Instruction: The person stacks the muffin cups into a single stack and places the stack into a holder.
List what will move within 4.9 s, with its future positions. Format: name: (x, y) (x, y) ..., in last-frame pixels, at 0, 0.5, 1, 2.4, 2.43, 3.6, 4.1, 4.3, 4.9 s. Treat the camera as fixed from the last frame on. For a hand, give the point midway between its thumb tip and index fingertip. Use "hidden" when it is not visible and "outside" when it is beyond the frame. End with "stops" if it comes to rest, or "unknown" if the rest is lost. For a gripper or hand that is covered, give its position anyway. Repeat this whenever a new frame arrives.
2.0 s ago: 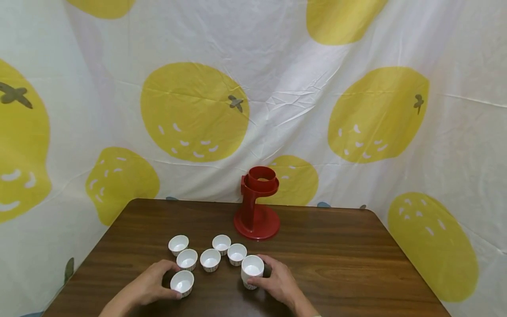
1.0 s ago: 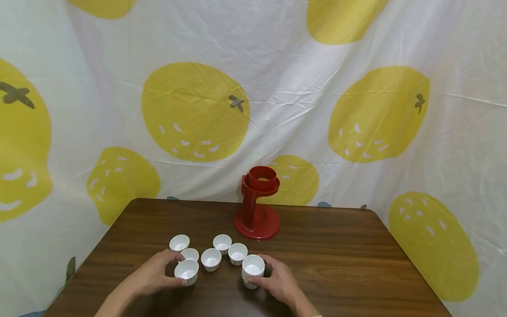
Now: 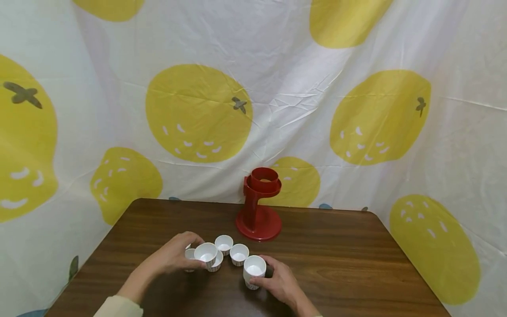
white paper muffin cup: (205, 255) (219, 249) (231, 244) (253, 250) (253, 250) (256, 260) (255, 264) stops
left hand: (211, 250) (224, 244) (235, 240) (255, 245) (255, 245) (257, 254) (257, 257) stops

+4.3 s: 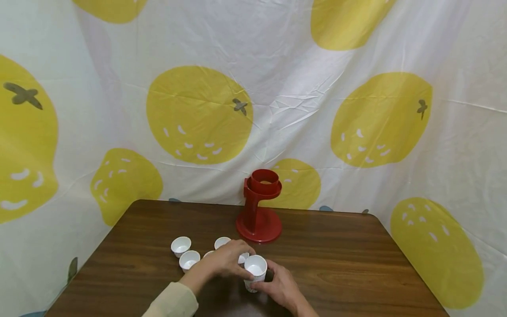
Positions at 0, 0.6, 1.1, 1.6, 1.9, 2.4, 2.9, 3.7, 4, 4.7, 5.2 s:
left hand: (256, 260) (256, 262) (252, 260) (245, 257) (238, 253) (226, 247) (213, 240) (198, 236) (194, 236) (187, 236) (186, 240)

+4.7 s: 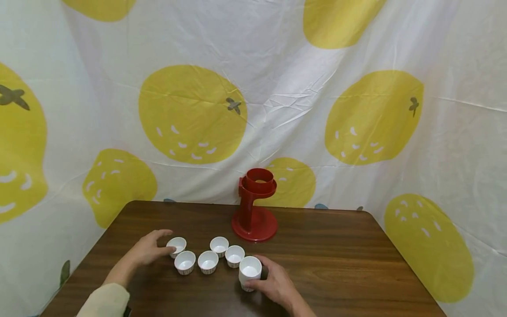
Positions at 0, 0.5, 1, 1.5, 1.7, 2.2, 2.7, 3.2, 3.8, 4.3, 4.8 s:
white paper muffin cup: (177, 247) (176, 247) (176, 247) (176, 246) (176, 246) (182, 245) (183, 245) (183, 244) (181, 240) (184, 237) (189, 235)
left hand: (182, 236) (181, 241) (183, 242) (183, 241) (184, 241) (182, 239) (186, 239) (191, 239) (190, 236) (192, 233) (198, 230)

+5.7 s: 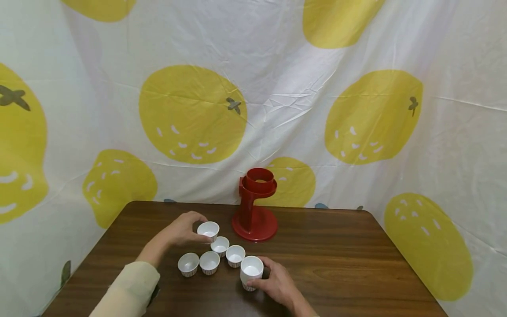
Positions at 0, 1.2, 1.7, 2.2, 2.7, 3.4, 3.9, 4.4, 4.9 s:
white paper muffin cup: (208, 232) (231, 237) (239, 242) (247, 249) (250, 255) (252, 261) (251, 267) stops
left hand: (215, 227) (237, 233) (245, 238) (252, 245) (254, 250) (255, 256) (255, 260) (252, 260) (241, 252)

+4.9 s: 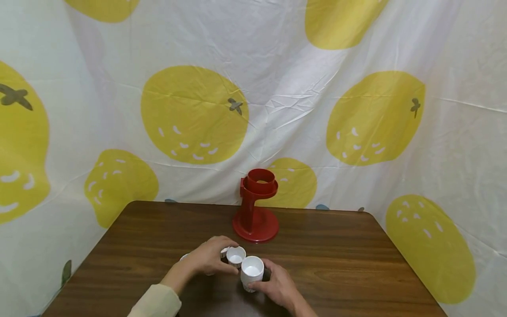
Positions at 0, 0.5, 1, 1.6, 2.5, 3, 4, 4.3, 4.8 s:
left hand: (242, 252) (225, 246) (214, 246) (204, 247) (196, 249) (195, 251) (198, 258) stops

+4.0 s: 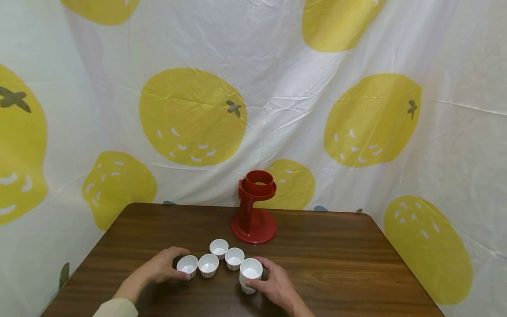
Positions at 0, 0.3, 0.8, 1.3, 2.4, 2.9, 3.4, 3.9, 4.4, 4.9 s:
white paper muffin cup: (187, 267) (187, 267) (185, 266) (186, 261) (204, 249) (215, 247) (223, 246) (236, 248) (246, 252) (251, 255)
left hand: (197, 260) (196, 259) (194, 260) (194, 256) (210, 244) (220, 242) (229, 241) (240, 243) (249, 246) (253, 250)

